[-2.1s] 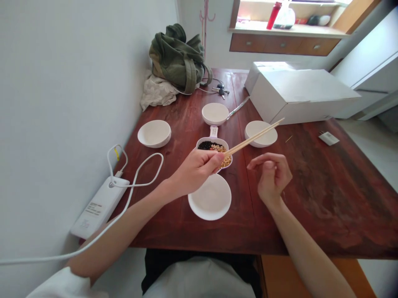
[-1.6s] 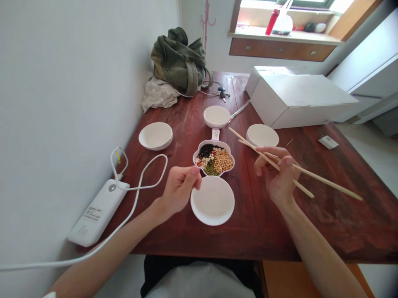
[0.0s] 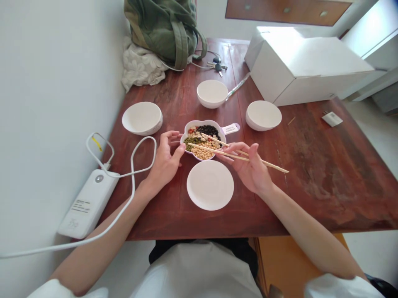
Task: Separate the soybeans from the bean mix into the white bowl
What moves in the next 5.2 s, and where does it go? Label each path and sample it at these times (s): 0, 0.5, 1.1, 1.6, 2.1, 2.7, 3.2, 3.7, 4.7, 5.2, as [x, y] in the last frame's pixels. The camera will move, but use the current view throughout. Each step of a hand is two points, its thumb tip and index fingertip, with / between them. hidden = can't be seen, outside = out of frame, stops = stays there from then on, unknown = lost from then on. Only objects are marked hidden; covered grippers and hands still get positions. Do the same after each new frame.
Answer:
pair of wooden chopsticks: [236, 156] [256, 147] [265, 148] [247, 148] [242, 148] [243, 148] [253, 156] [239, 177] [235, 175] [234, 172]
flower-shaped dish of mixed beans: [203, 140] [210, 142] [212, 140] [212, 140] [213, 144] stops
white bowl: [210, 185] [210, 185] [210, 185] [210, 185] [210, 185] [210, 185] [209, 184] [211, 192] [209, 197] [204, 193]
left hand: [185, 145]/[179, 135] [191, 151]/[185, 147] [198, 161]/[187, 146] [204, 169]/[198, 140] [205, 168]/[199, 141] [200, 161]/[199, 144] [200, 168]/[193, 165] [202, 177]/[206, 177] [208, 176]/[205, 183] [206, 174]/[206, 168]
right hand: [255, 141]/[229, 152] [272, 128]/[258, 145] [275, 124]/[265, 147] [263, 123]/[252, 145] [266, 124]/[250, 146] [263, 125]/[249, 146] [266, 132]/[255, 154] [243, 163]/[233, 177] [247, 154]/[235, 172] [244, 152]/[233, 171]

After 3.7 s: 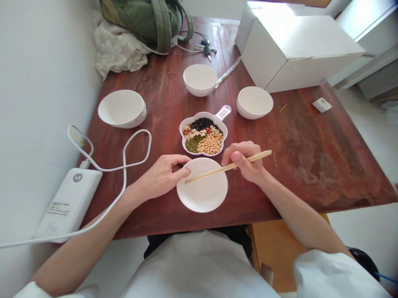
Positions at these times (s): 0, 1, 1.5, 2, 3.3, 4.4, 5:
pair of wooden chopsticks: [229, 167] [225, 166] [225, 163] stops
white bowl: [202, 185] [200, 190] [194, 187] [197, 179] [203, 178] [199, 177] [197, 177]
left hand: [192, 170]/[196, 170] [197, 169]/[195, 175] [195, 167]/[195, 160] [193, 157]/[201, 150] [198, 156]/[205, 150] [190, 159]/[201, 147] [192, 154]/[202, 149]
right hand: [233, 152]/[223, 168] [237, 143]/[225, 163] [234, 141]/[224, 161] [225, 154]/[220, 164] [223, 144]/[218, 163] [222, 144]/[216, 161] [221, 148]/[215, 161]

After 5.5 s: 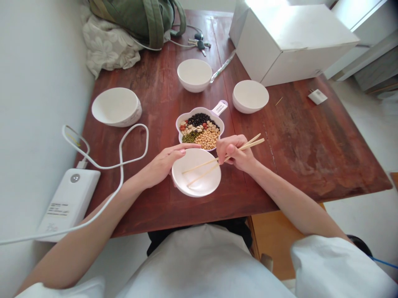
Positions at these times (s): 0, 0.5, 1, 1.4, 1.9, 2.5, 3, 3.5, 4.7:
pair of wooden chopsticks: [223, 159] [228, 154] [233, 154] [222, 155] [223, 167] [229, 149] [237, 127] [242, 128] [228, 134]
left hand: [190, 150]/[201, 145] [190, 150]/[200, 149] [188, 151]/[199, 150] [189, 152]/[201, 150] [189, 152]/[200, 151] [187, 150]/[198, 149] [189, 151]/[200, 149] [187, 150]/[196, 144] [190, 152]/[192, 148]
right hand: [227, 148]/[219, 164] [237, 141]/[224, 160] [240, 134]/[227, 160] [216, 155]/[215, 154] [217, 162]/[213, 177] [245, 126]/[222, 153] [267, 104]/[239, 126] [269, 103]/[237, 128] [253, 109]/[227, 131]

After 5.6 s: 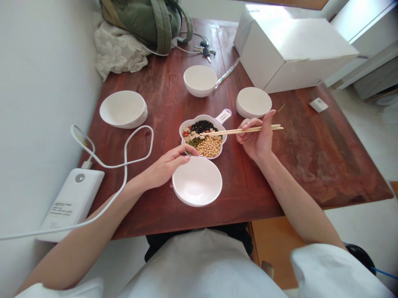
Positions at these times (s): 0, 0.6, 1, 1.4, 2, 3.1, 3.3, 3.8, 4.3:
pair of wooden chopsticks: [241, 131] [260, 135] [264, 134] [269, 147] [268, 133] [258, 136] [261, 134] [243, 123] [240, 134]
left hand: [194, 157]/[197, 157] [193, 157]/[195, 157] [193, 157]/[195, 157] [193, 157]/[194, 157] [193, 158]/[194, 159] [194, 160]/[198, 156] [194, 160]/[197, 158] [194, 160]/[197, 158] [189, 157]/[191, 147]
right hand: [276, 107]/[245, 131] [262, 124]/[251, 139] [278, 115]/[259, 138] [236, 151]/[246, 158] [259, 127]/[242, 144] [254, 126]/[232, 146] [272, 117]/[241, 139] [251, 119]/[229, 115] [237, 135]/[222, 128]

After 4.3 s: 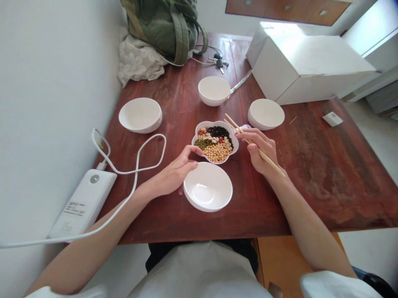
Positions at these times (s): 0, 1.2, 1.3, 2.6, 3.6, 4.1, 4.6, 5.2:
pair of wooden chopsticks: [254, 145] [246, 149] [247, 149] [250, 148] [251, 154] [261, 153] [262, 138] [257, 138]
flower-shaped dish of mixed beans: [215, 142] [216, 141] [216, 141] [217, 143] [221, 146] stops
left hand: [202, 164]/[203, 155] [202, 162]/[195, 153] [201, 162]/[194, 157] [206, 166]/[195, 155] [205, 168]/[199, 152] [206, 168]/[199, 153] [207, 168]/[199, 145] [208, 168]/[201, 143]
right hand: [251, 146]/[236, 137] [236, 148]/[230, 141] [237, 150]/[230, 143] [240, 148]/[231, 141] [242, 156]/[233, 146] [262, 157]/[241, 139] [269, 133]/[243, 135] [257, 133]/[239, 135]

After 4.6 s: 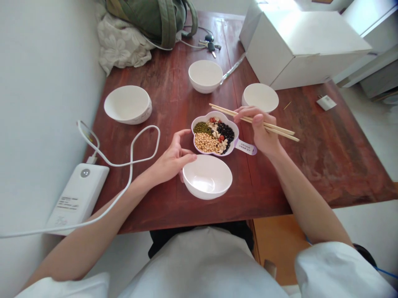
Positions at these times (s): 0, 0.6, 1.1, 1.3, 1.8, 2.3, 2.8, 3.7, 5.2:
pair of wooden chopsticks: [254, 123] [248, 123] [254, 128] [254, 130] [256, 132] [253, 135] [257, 133] [249, 135] [346, 285]
small bunch of soybeans: hidden hidden hidden hidden hidden [207, 151] [204, 170] stops
left hand: [200, 157]/[191, 134] [201, 156]/[193, 133] [200, 157]/[195, 142] [200, 156]/[195, 142] [199, 156]/[195, 140] stops
right hand: [260, 116]/[234, 121] [249, 117]/[231, 122] [253, 119]/[237, 127] [248, 123]/[239, 133] [244, 128]/[238, 138] [236, 139]/[236, 138] [247, 133]/[242, 137] [236, 134]/[236, 139] [267, 227]/[266, 228]

